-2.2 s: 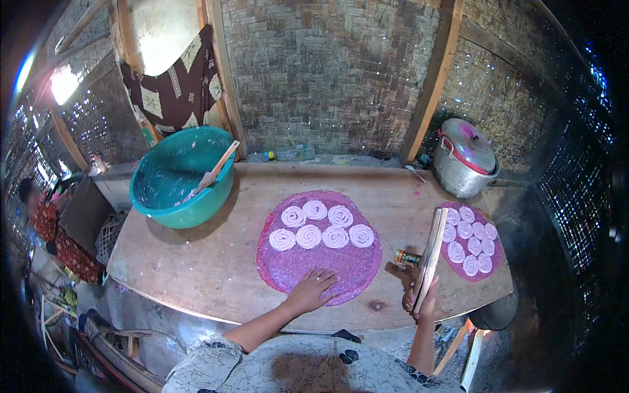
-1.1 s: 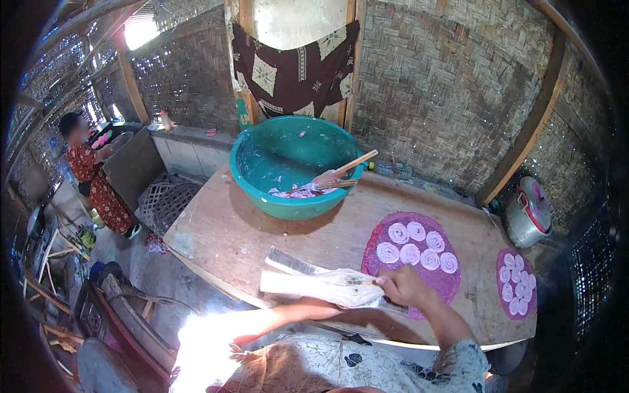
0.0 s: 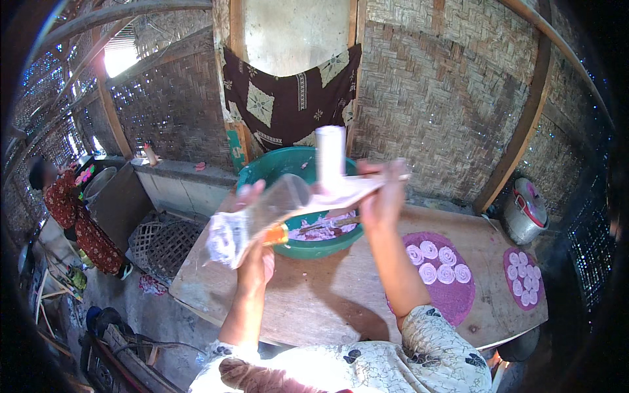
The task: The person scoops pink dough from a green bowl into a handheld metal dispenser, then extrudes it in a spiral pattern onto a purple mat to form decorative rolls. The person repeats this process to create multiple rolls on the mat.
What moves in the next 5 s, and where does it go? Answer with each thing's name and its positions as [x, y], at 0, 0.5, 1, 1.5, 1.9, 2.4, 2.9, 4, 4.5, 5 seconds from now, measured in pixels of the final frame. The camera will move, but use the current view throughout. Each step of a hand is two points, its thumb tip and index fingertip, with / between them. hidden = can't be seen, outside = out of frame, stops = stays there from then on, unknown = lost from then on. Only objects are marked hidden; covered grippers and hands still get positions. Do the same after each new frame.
metal dough dispenser tube with dark wooden crossbar: [251, 224] [183, 216] [180, 221] [261, 200] [277, 198] [273, 179] [289, 191] [284, 165] [268, 166] [181, 165]
pale wooden plunger with white peg: [337, 185] [246, 268] [222, 258] [194, 190] [215, 186] [214, 195] [223, 193] [223, 192] [210, 198] [232, 235]
dough-covered spatula knife: [336, 223] [321, 223] [339, 228] [352, 214] [346, 198] [324, 196] [328, 186] [319, 178] [306, 193] [353, 221]
left hand: [245, 228]/[245, 204] [196, 218]/[199, 219] [198, 229]/[190, 216] [259, 190]/[252, 184] [287, 191]/[279, 181] [286, 186]/[283, 178] [302, 189]/[296, 177] [289, 154]/[280, 151] [269, 163]/[265, 157] [193, 178]/[194, 175]
right hand: [397, 160]/[386, 167] [347, 214]/[349, 214] [349, 218]/[350, 216] [375, 214]/[370, 212] [373, 203]/[369, 207] [358, 207]/[351, 191] [346, 207]/[344, 185] [332, 202]/[326, 185] [326, 213]/[315, 199] [314, 231]/[303, 221]

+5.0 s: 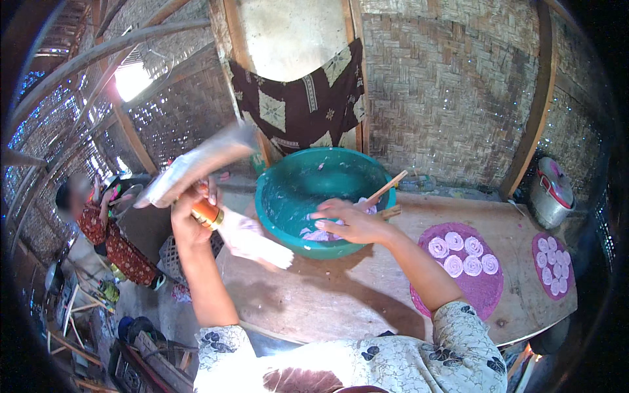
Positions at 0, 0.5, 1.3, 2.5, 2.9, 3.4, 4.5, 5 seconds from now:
metal dough dispenser tube with dark wooden crossbar: [192, 177] [306, 242] [472, 312] [447, 276] [450, 270] [453, 273] [464, 275] [466, 270]
pale wooden plunger with white peg: [243, 237] [419, 272] [498, 285] [456, 258] [459, 251] [464, 254] [479, 263] [480, 262]
left hand: [202, 187]/[204, 184] [327, 244]/[327, 237] [492, 327]/[495, 305] [394, 237]/[411, 231] [394, 228]/[412, 223] [399, 227]/[415, 225] [433, 264]/[433, 266] [440, 277]/[436, 278]
right hand: [327, 229]/[318, 220] [447, 251]/[407, 251] [499, 320]/[507, 272] [478, 263]/[468, 281] [484, 257]/[475, 276] [489, 261]/[480, 280] [497, 281]/[486, 293] [495, 283]/[484, 291]

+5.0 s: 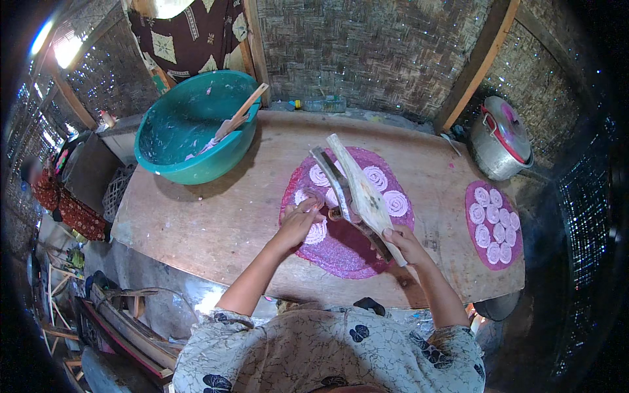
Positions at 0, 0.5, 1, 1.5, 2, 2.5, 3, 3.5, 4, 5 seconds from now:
metal dough dispenser tube with dark wooden crossbar: [345, 205] [360, 203] [352, 205] [347, 208] [350, 202] [349, 198] [347, 213] [356, 216] [382, 214] [374, 215]
pale wooden plunger with white peg: [367, 198] [383, 199] [379, 189] [359, 191] [360, 184] [361, 184] [363, 202] [372, 208] [399, 209] [385, 202]
left hand: [316, 209]/[319, 211] [318, 231]/[320, 218] [293, 122]/[330, 122] [292, 148]/[311, 149] [295, 141]/[308, 141] [296, 133]/[314, 136] [304, 157]/[326, 164] [322, 219]/[324, 224] [333, 238]/[331, 230] [331, 152]/[343, 157]
right hand: [385, 231]/[374, 237] [398, 234]/[386, 236] [407, 210]/[384, 229] [383, 197]/[379, 229] [386, 197]/[383, 225] [385, 203]/[383, 225] [386, 216]/[376, 238] [392, 225]/[374, 246] [416, 232]/[396, 249] [408, 204]/[403, 239]

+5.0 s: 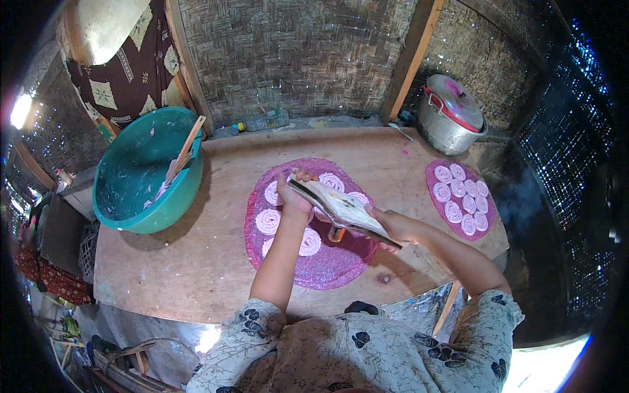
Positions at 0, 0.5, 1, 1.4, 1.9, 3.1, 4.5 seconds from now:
metal dough dispenser tube with dark wooden crossbar: [337, 222] [334, 209] [336, 212] [349, 196] [333, 206] [381, 220] [234, 303]
pale wooden plunger with white peg: [345, 207] [345, 196] [347, 199] [361, 185] [349, 199] [396, 223] [234, 282]
left hand: [281, 169]/[293, 172] [281, 161]/[290, 164] [285, 155]/[295, 161] [291, 144]/[328, 143] [307, 192]/[310, 217] [324, 240]/[323, 230] [238, 318]/[241, 300]
right hand: [368, 204]/[371, 238] [372, 202]/[379, 232] [374, 204]/[381, 231] [388, 192]/[386, 218] [372, 211]/[362, 224] [410, 243]/[396, 257] [206, 279]/[211, 263]

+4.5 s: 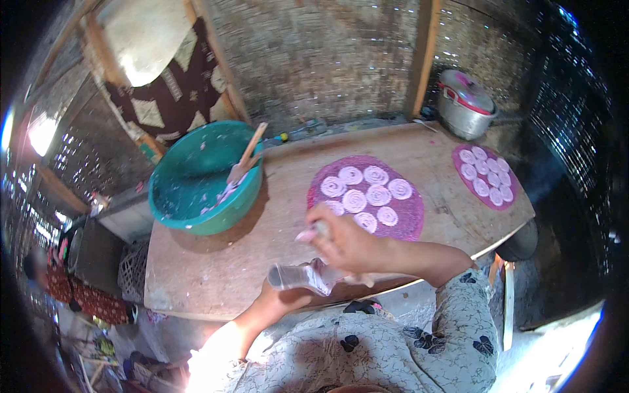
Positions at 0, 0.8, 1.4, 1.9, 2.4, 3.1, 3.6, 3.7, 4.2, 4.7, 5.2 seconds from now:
metal dough dispenser tube with dark wooden crossbar: [313, 277] [131, 288] [162, 274] [163, 276] [161, 277] [156, 189] [159, 186] [151, 185] [171, 186] [155, 169] [145, 174]
pale wooden plunger with white peg: [329, 239] [174, 263] [187, 259] [190, 253] [197, 267] [119, 218] [124, 231] [122, 240] [124, 225] [136, 239] [129, 233]
dough-covered spatula knife: [237, 181] [237, 181] [224, 181] [229, 194] [193, 199] [209, 148] [186, 181] [188, 167] [178, 169] [152, 148] [175, 174]
left hand: [316, 292]/[319, 273] [144, 286]/[130, 267] [175, 259]/[163, 259] [171, 257]/[161, 263] [169, 269]/[160, 265] [166, 175]/[151, 172] [177, 184]/[171, 176] [162, 184]/[158, 179] [178, 182]/[162, 175] [159, 160]/[153, 158] [148, 163]/[141, 165]
right hand: [305, 240]/[307, 227] [220, 204]/[222, 199] [232, 167]/[237, 167] [233, 188]/[234, 186] [205, 191]/[208, 190] [231, 138]/[231, 146] [218, 173]/[203, 164] [219, 165]/[204, 152] [204, 170]/[193, 159] [185, 175]/[172, 153] [199, 186]/[190, 172]

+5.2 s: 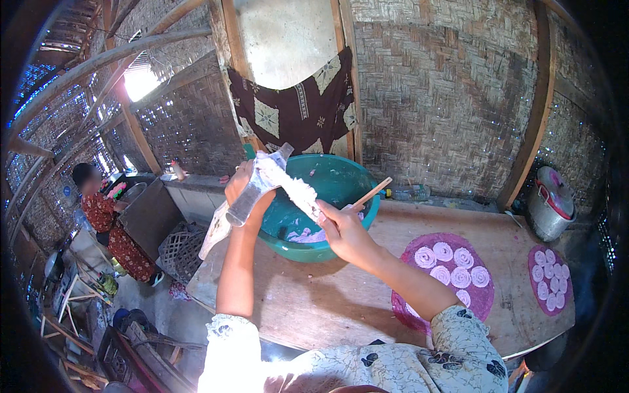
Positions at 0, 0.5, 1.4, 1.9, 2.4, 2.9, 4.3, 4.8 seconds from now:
metal dough dispenser tube with dark wooden crossbar: [261, 180] [199, 186] [363, 303] [430, 328] [524, 317] [483, 287] [506, 279] [515, 286]
pale wooden plunger with white peg: [218, 228] [236, 240] [436, 267] [465, 303] [551, 288] [507, 273] [526, 273] [538, 287]
dough-covered spatula knife: [301, 196] [329, 228] [344, 225] stops
left hand: [269, 171]/[260, 169] [216, 193]/[212, 182] [380, 309]/[380, 292] [441, 353]/[449, 334] [546, 234]/[546, 212] [474, 217]/[493, 222] [477, 258]/[476, 273] [469, 289]/[469, 286]
right hand: [323, 219]/[317, 201] [338, 226]/[339, 222] [421, 318]/[442, 258] [472, 338]/[474, 292] [541, 318]/[501, 330] [522, 294]/[491, 308] [530, 306]/[511, 299] [537, 316]/[512, 306]

